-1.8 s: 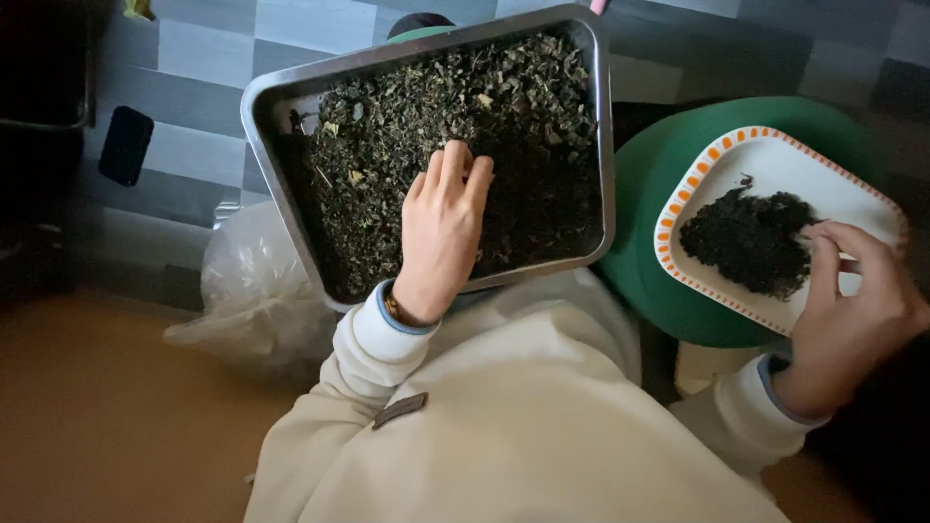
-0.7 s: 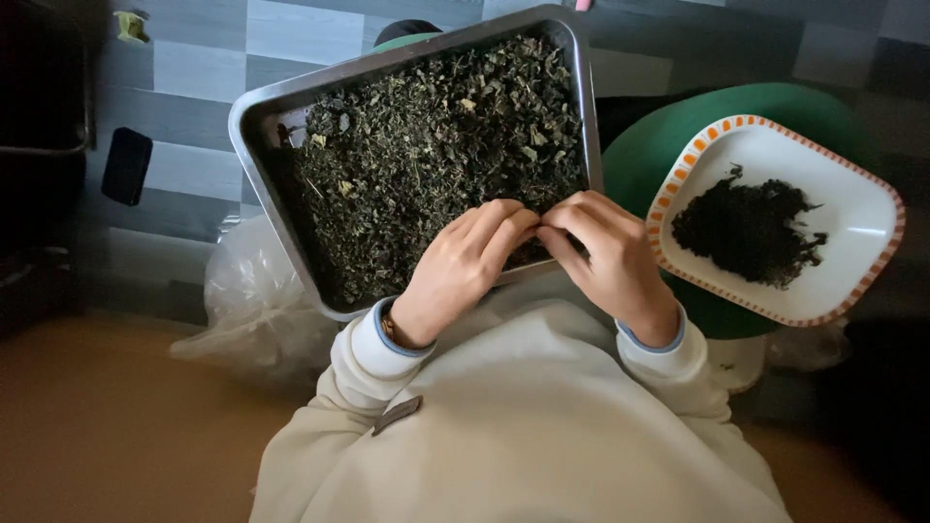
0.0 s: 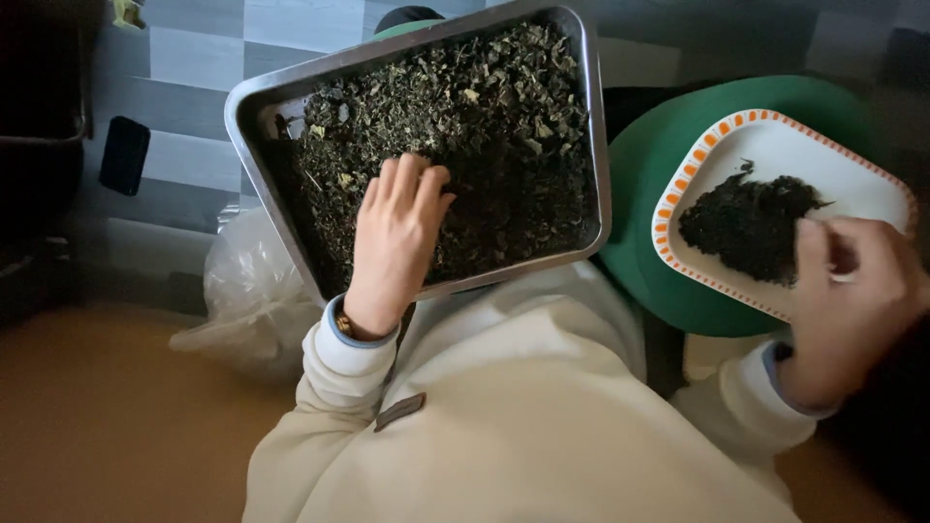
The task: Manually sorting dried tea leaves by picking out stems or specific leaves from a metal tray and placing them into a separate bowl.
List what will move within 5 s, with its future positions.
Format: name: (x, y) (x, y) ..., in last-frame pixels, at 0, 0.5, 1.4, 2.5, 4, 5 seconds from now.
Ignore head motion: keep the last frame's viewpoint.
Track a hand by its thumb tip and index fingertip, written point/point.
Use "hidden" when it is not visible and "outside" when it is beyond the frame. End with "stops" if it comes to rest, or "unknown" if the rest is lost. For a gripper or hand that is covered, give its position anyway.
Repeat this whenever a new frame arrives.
small dark tea leaf piece: hidden hidden (495, 180) (621, 230) (734, 243) hidden
left hand: (442, 195)/(437, 178) (427, 201)/(407, 205) (438, 212)/(418, 210) (445, 225)/(425, 218) (310, 106)/(325, 104) (418, 224)/(421, 215)
right hand: (819, 216)/(817, 231) (515, 189)/(516, 179) (499, 175)/(503, 181) (621, 231)/(627, 230) (738, 246)/(738, 255) (442, 235)/(435, 219)

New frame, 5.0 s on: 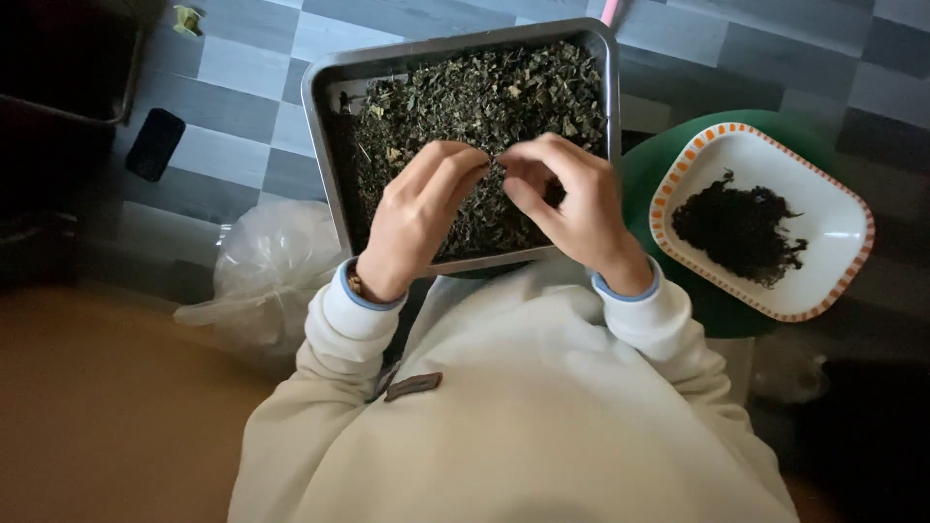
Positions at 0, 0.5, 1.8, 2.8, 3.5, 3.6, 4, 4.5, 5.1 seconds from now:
small dark tea leaf piece: (494, 161) (511, 159) (538, 159) (780, 220) hidden hidden hidden hidden hidden
small dark tea leaf piece: hidden hidden hidden hidden hidden hidden (420, 149) (448, 166) (535, 212)
left hand: (483, 166)/(489, 155) (509, 172)/(504, 159) (522, 176)/(531, 160) (390, 140)/(382, 138) (411, 152)/(404, 135) (406, 146)/(404, 137) (415, 150)/(414, 162) (446, 174)/(452, 156) (521, 226)/(535, 214)
right hand: (506, 171)/(501, 158) (521, 157)/(513, 160) (554, 148)/(551, 157) (779, 224)/(786, 231) (749, 215)/(755, 224) (746, 217)/(750, 220) (664, 215)/(672, 225) (529, 223)/(536, 219) (526, 218)/(532, 221)

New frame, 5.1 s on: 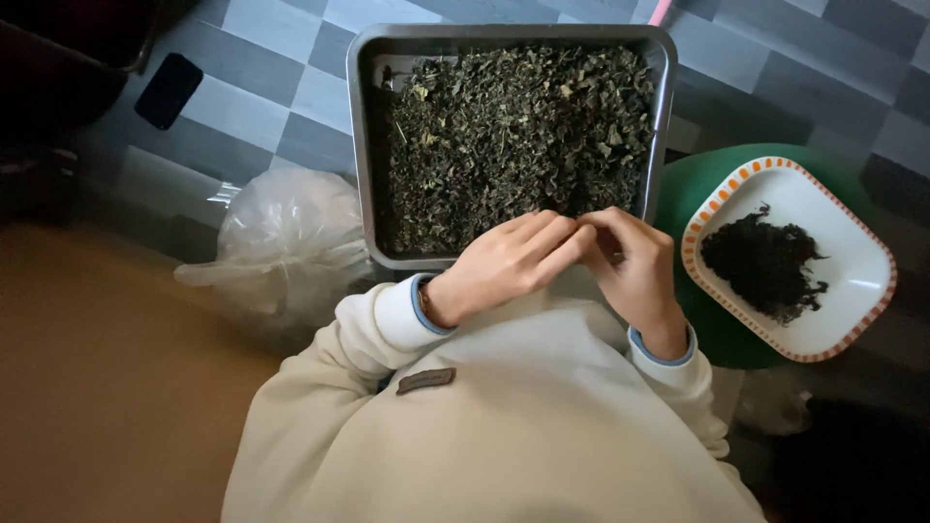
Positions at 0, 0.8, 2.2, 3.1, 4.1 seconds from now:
small dark tea leaf piece: (584, 224) (807, 257) hidden hidden hidden
small dark tea leaf piece: hidden hidden (562, 218) (555, 235) (590, 233)
left hand: (572, 237)/(587, 227) (380, 158)/(405, 154) (549, 224)/(544, 239) (543, 225)/(545, 232) (413, 160)/(401, 140)
right hand: (571, 228)/(575, 232) (809, 267)/(819, 252) (559, 221)/(558, 219) (561, 234)/(560, 230) (589, 234)/(592, 230)

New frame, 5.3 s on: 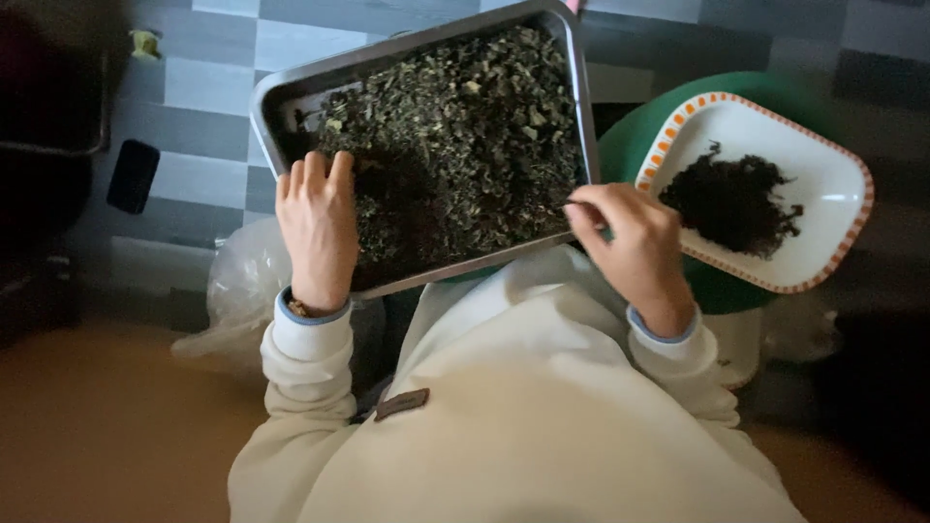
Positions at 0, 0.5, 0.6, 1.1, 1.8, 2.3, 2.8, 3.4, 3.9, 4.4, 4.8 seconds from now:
small dark tea leaf piece: (570, 202) (762, 193) (770, 189) (789, 199) (799, 213) (783, 214) hidden hidden hidden hidden hidden
left hand: (338, 175)/(343, 175) (342, 177)/(353, 187) (338, 175)/(348, 179) (597, 153)/(604, 133) (766, 174)/(770, 170) (729, 155)/(711, 154) outside outside/(423, 25) outside/(420, 27) (411, 11)/outside (457, 113)/(466, 73)
right hand: (568, 203)/(571, 202) (767, 196)/(766, 200) (774, 186)/(769, 195) (793, 199)/(790, 200) (804, 212)/(803, 218) (791, 213)/(786, 223) (577, 290)/(573, 291) (540, 248)/(548, 202) (542, 246)/(537, 212) (546, 246)/(542, 232) (580, 270)/(586, 216)

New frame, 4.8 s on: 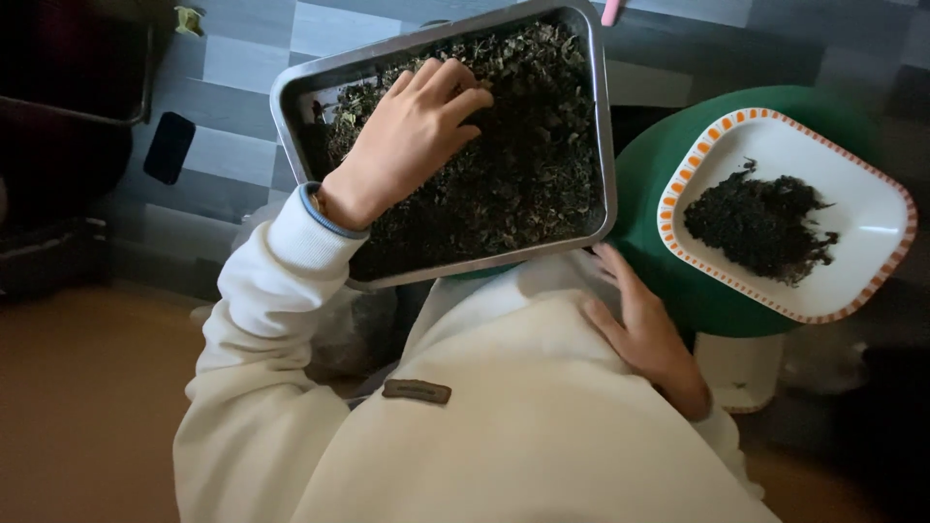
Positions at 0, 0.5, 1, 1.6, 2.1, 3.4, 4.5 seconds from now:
left hand: (474, 135)/(484, 98) (443, 129)/(436, 126) (448, 150)/(435, 141) (474, 124)/(474, 110) (433, 127)/(471, 115) (487, 150)/(503, 150) (492, 151)/(508, 152)
right hand: (586, 302)/(600, 245) (583, 318)/(585, 264) (645, 359)/(662, 384) (654, 383)/(674, 411) (763, 522)/(715, 514) (497, 179)/(514, 147) (519, 140)/(510, 140)

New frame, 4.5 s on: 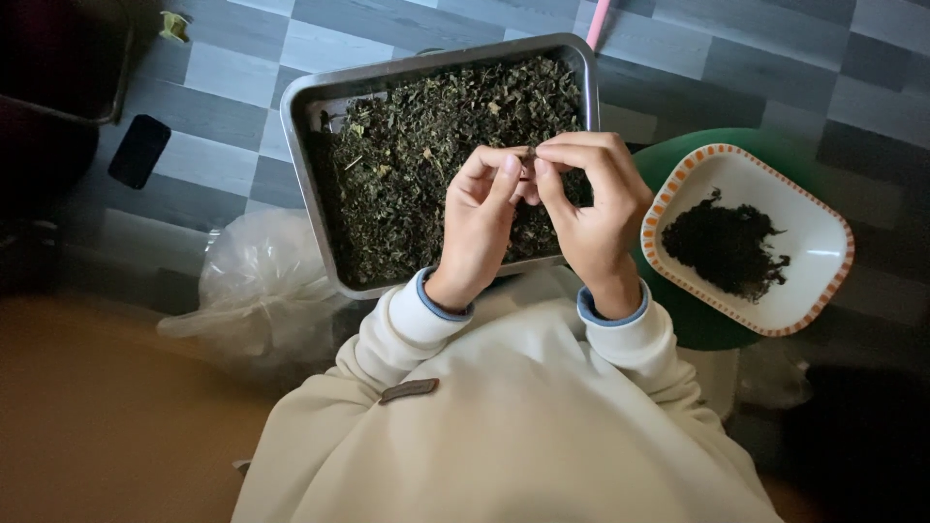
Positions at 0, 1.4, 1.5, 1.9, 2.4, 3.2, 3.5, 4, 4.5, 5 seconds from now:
dried tea leaf with stem: (530, 153) (528, 164) (529, 166) (518, 157) (527, 165) (520, 166) (519, 167) (516, 172) (520, 175) (531, 173)
left hand: (514, 162)/(527, 163) (521, 167)/(525, 160) (519, 165)/(525, 159) (502, 156)/(513, 143) (510, 170)/(523, 155) (509, 167)/(512, 160) (504, 162)/(509, 157) (497, 162)/(504, 162) (510, 169)/(515, 168) (504, 171)/(512, 145)
right hand: (547, 151)/(540, 150) (540, 160)/(535, 167) (538, 161)/(534, 170) (535, 168)/(533, 173) (539, 162)/(536, 166) (534, 163)/(531, 172) (533, 166)/(531, 172) (531, 168)/(528, 176) (525, 171)/(527, 165) (539, 170)/(538, 170)

